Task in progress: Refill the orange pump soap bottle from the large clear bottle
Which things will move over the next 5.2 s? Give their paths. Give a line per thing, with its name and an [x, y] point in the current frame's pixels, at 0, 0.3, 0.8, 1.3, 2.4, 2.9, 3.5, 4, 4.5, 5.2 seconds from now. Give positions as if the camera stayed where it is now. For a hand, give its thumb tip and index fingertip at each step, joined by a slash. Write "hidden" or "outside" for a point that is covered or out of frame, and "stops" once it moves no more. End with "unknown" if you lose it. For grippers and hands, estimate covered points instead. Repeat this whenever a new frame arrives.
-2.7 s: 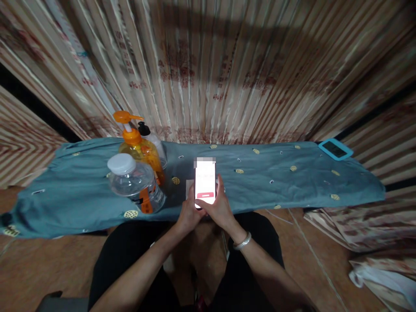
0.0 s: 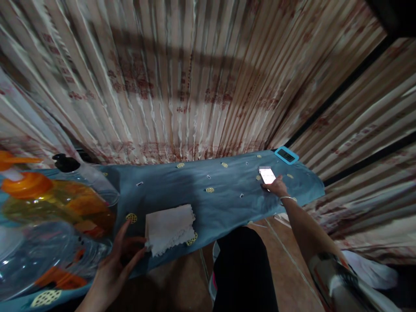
smartphone with lit screen: [268, 177] [269, 177] [269, 179] [258, 180] [266, 182] [273, 179] [267, 215] stops
large clear plastic bottle: [46, 257] [46, 257] [46, 257] [46, 257] [46, 257] [46, 257] [46, 257] [70, 246] [75, 252] [68, 253]
white bottle cap: [6, 242] [6, 242] [6, 242] [6, 242] [6, 242] [6, 242] [6, 242] [31, 230] hidden hidden
left hand: [142, 244]/[135, 218] [143, 245]/[133, 219] [144, 250]/[135, 223] [143, 251]/[135, 223] [112, 307]/[98, 269] unknown
right hand: [263, 182]/[271, 179] [266, 183]/[274, 181] [268, 182]/[275, 179] [258, 188]/[265, 181] [264, 187]/[272, 183] [268, 184]/[277, 181] [232, 241]/[237, 219] [1, 289]/[40, 231] outside/[45, 232] outside/[46, 233]

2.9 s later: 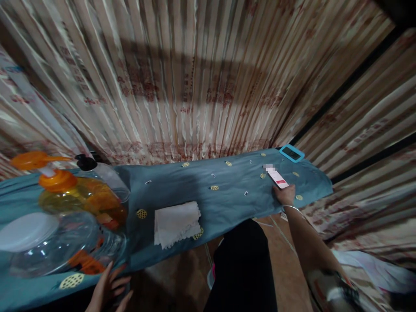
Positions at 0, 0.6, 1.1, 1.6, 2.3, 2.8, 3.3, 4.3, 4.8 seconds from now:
smartphone with lit screen: [277, 177] [268, 204] stops
large clear plastic bottle: [68, 245] [68, 245] [87, 238] [90, 244] [82, 246] [87, 243] [82, 248] [81, 244] [82, 242]
white bottle cap: [27, 232] [27, 232] [57, 221] outside outside outside hidden hidden hidden
right hand: [273, 182]/[282, 179] [237, 235]/[241, 215] [45, 263]/[70, 219] outside/[72, 221] outside/[72, 223] [15, 262]/[60, 223] [9, 262]/[56, 227] [40, 241]/[36, 232] [206, 206]/[210, 207]

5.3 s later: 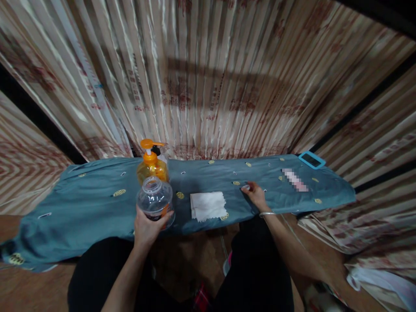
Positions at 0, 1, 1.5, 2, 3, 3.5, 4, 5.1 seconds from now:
large clear plastic bottle: [155, 201] [158, 201] [159, 197] [154, 193] stops
orange soap bottle: [153, 171] [152, 174] [175, 173] [184, 193] [194, 202] [187, 206] stops
orange pump head with tube: [149, 151] [149, 153] [171, 143] [184, 159] [196, 171] [189, 177] [185, 176] [185, 177]
left hand: [170, 209]/[147, 198] [171, 213]/[155, 203] [171, 209]/[155, 199] [167, 205]/[145, 192] [200, 211]/[190, 196] unknown

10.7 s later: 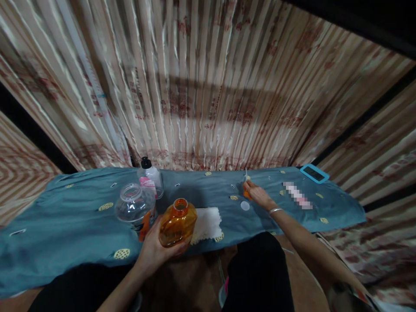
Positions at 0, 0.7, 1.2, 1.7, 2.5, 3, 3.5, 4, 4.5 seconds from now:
large clear plastic bottle: [136, 209] [136, 209] [136, 209] [136, 209] [150, 234] [205, 264] [246, 277] [241, 255] [233, 242]
orange soap bottle: [177, 224] [196, 208] [208, 206] [205, 207] [210, 216] [210, 216] [210, 216] [204, 205] [201, 203]
left hand: [184, 239]/[176, 218] [204, 220]/[189, 191] [203, 231]/[186, 204] [147, 234]/[110, 223] [168, 244]/[148, 229] [228, 297]/[211, 259] outside/[220, 242] [208, 216]/[199, 188] [207, 217]/[200, 197]
right hand: [246, 193]/[243, 188] [230, 209]/[232, 191] [199, 220]/[202, 205] [196, 222]/[199, 205] [202, 278]/[202, 249] [232, 290]/[218, 283] [261, 310]/[239, 307] [268, 293]/[245, 278] [258, 275]/[237, 268]

